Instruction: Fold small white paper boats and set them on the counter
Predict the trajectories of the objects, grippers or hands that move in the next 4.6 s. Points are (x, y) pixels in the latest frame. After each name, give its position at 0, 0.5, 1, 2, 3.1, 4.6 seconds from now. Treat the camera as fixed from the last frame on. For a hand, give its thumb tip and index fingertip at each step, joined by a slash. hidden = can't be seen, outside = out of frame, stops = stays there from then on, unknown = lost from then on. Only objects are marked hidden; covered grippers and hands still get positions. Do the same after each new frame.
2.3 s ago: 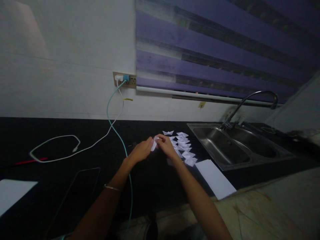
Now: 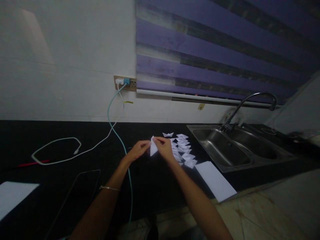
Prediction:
white folded paper: (153, 147) (153, 147) (149, 143) (150, 141) (151, 142) (149, 141)
left hand: (152, 143)/(153, 149) (153, 146)/(155, 146) (149, 146)/(152, 144) (146, 140)/(149, 138) (154, 146)/(155, 144) (149, 143)/(150, 139)
right hand: (154, 139)/(152, 139) (154, 139)/(151, 139) (149, 146)/(150, 135) (156, 142)/(151, 137) (154, 139)/(153, 140) (157, 138)/(154, 135)

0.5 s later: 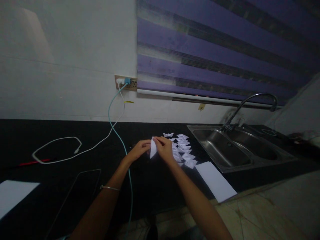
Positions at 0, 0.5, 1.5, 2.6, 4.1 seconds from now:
white folded paper: (153, 147) (149, 143) (150, 141) (152, 142) (149, 141)
left hand: (153, 146)/(155, 146) (149, 146)/(152, 144) (147, 140)/(149, 138) (154, 146)/(155, 144) (149, 143)/(150, 139)
right hand: (155, 139)/(152, 139) (149, 146)/(150, 135) (157, 142)/(151, 137) (154, 139)/(153, 140) (157, 138)/(154, 135)

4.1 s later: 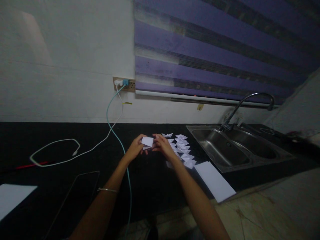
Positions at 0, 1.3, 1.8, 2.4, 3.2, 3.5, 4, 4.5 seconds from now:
left hand: (148, 144)/(149, 140) (145, 140)/(147, 135) (146, 138)/(147, 138) (149, 142)/(149, 147) (151, 144)/(149, 151) (150, 143)/(150, 148) (149, 144)/(150, 138) (148, 145)/(150, 140)
right hand: (155, 139)/(153, 136) (153, 142)/(149, 137) (153, 141)/(150, 138) (153, 141)/(151, 141) (152, 142)/(151, 142) (153, 141)/(152, 140) (153, 141)/(153, 137) (151, 144)/(150, 139)

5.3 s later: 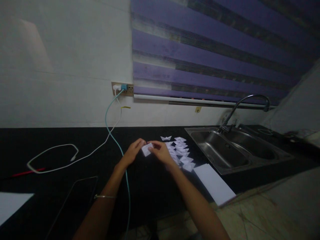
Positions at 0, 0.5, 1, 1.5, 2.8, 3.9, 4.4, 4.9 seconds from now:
white folded paper: (147, 149) (148, 152) (150, 149) (148, 148) (148, 143) (149, 147) (149, 143) (149, 147)
left hand: (145, 145)/(147, 146) (148, 148)/(148, 151) (150, 149)/(147, 158) (151, 150)/(147, 158) (144, 147)/(146, 142) (146, 147)/(148, 146) (144, 146)/(146, 143) (148, 146)/(149, 146)

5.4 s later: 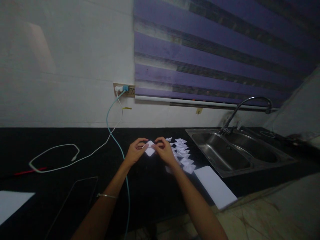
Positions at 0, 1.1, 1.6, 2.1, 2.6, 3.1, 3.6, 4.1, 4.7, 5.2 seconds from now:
left hand: (149, 145)/(148, 141) (150, 146)/(151, 150) (150, 144)/(152, 151) (149, 146)/(147, 155) (147, 143)/(148, 143) (147, 149)/(148, 145) (146, 144)/(145, 143) stops
right hand: (153, 146)/(155, 143) (152, 146)/(151, 146) (152, 146)/(155, 155) (154, 145)/(157, 153) (153, 145)/(152, 144) (154, 148)/(152, 147) (152, 147)/(149, 142) (153, 145)/(151, 144) (153, 146)/(153, 144) (153, 145)/(154, 142)

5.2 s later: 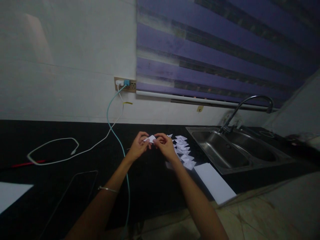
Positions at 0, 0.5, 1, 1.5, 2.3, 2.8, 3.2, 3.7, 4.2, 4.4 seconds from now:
white folded paper: (151, 139) (153, 141) (153, 140) (151, 141) (150, 145) (150, 146) (152, 141) (150, 142) (149, 145) (148, 145)
left hand: (152, 139)/(148, 137) (152, 140)/(146, 139) (150, 141)/(150, 147) (147, 138)/(147, 148) (152, 144)/(150, 141) (151, 147)/(153, 143) (150, 141)/(149, 139) (151, 140)/(151, 148) (153, 143)/(152, 154) (153, 144)/(153, 154)
right hand: (155, 141)/(155, 137) (151, 143)/(152, 148) (153, 142)/(154, 147) (152, 142)/(151, 149) (150, 147)/(152, 148) (153, 146)/(152, 147) (154, 144)/(152, 139) (153, 146)/(150, 141) (155, 145)/(150, 141) (157, 140)/(153, 141)

